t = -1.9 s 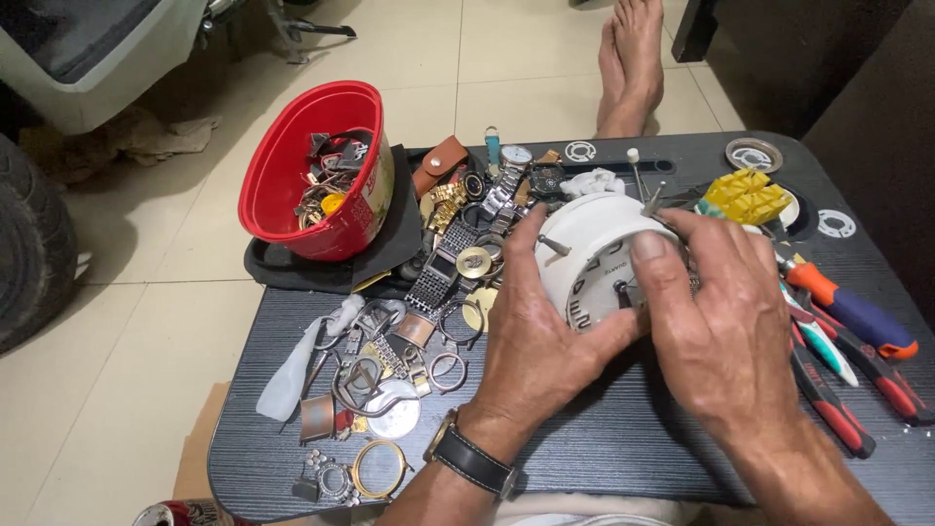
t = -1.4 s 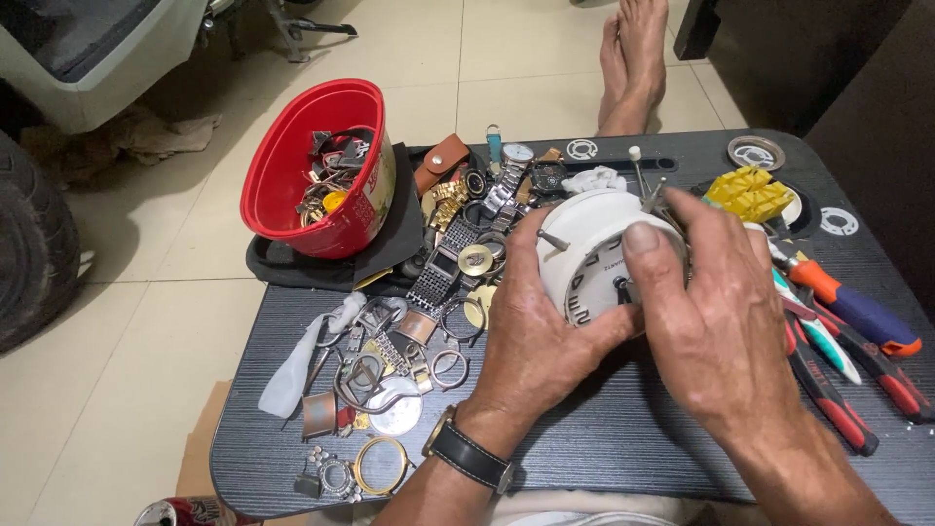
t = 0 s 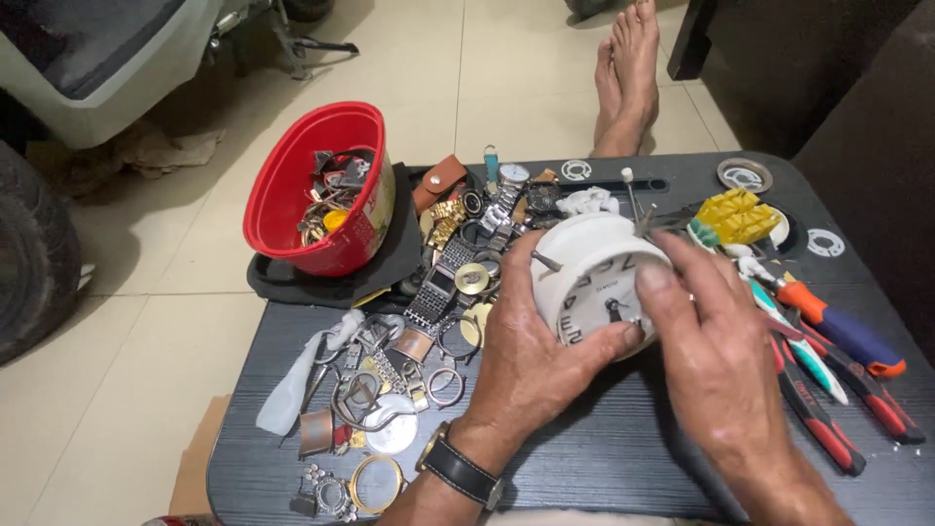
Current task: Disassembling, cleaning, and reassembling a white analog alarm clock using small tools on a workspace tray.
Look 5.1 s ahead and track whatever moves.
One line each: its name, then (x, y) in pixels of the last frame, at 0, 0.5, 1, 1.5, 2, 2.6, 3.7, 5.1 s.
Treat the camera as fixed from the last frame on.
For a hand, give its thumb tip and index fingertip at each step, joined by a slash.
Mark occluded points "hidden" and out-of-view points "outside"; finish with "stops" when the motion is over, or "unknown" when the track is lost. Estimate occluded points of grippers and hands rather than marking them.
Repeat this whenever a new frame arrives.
small dark sandpaper piece: hidden hidden hidden (611, 246) (666, 247) hidden (652, 225) (644, 226)
left hand: (626, 338)/(555, 229) (612, 332)/(550, 227) (635, 338)/(553, 230) (611, 327)/(556, 233) (628, 345)/(551, 233) (628, 345)/(553, 230) (626, 338)/(555, 226) (606, 311)/(568, 244)
right hand: (655, 274)/(655, 239) (619, 287)/(652, 248) (645, 294)/(655, 257) (594, 301)/(617, 244) (678, 306)/(681, 263) (665, 278)/(656, 240) (661, 239)/(641, 201) (659, 235)/(636, 214)

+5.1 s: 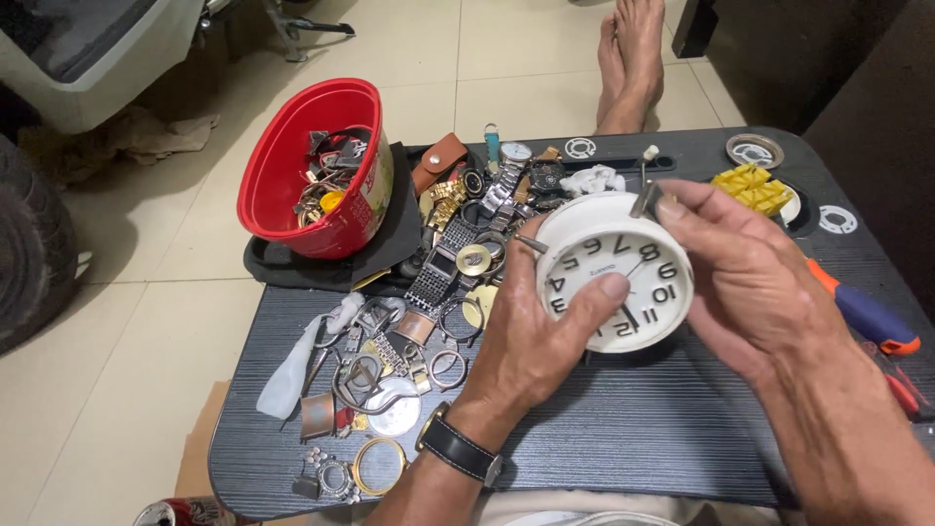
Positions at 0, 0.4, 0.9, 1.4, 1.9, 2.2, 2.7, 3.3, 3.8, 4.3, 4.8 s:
white analog alarm clock: (612, 275) (608, 270) (607, 256) (603, 263) (610, 273) stops
small dark sandpaper piece: (652, 200) (672, 215) (680, 230) (676, 225) (673, 234) (659, 257) (675, 252) (660, 253) (627, 275) (637, 256) (665, 231)
left hand: (613, 287)/(573, 220) (596, 274)/(556, 216) (593, 289)/(540, 209) (618, 307)/(544, 212) (632, 334)/(559, 267) (630, 334)/(558, 274) (631, 331)/(556, 267) (622, 333)/(554, 269) (620, 323)/(549, 276) (597, 327)/(550, 266) (617, 331)/(552, 279)
right hand: (668, 210)/(643, 188) (682, 224)/(658, 204) (690, 243)/(664, 197) (681, 238)/(661, 199) (681, 245)/(663, 206) (671, 270)/(683, 198) (680, 273)/(677, 253) (636, 336)/(662, 259) (621, 357)/(632, 279) (602, 338)/(645, 252) (630, 294)/(670, 226)

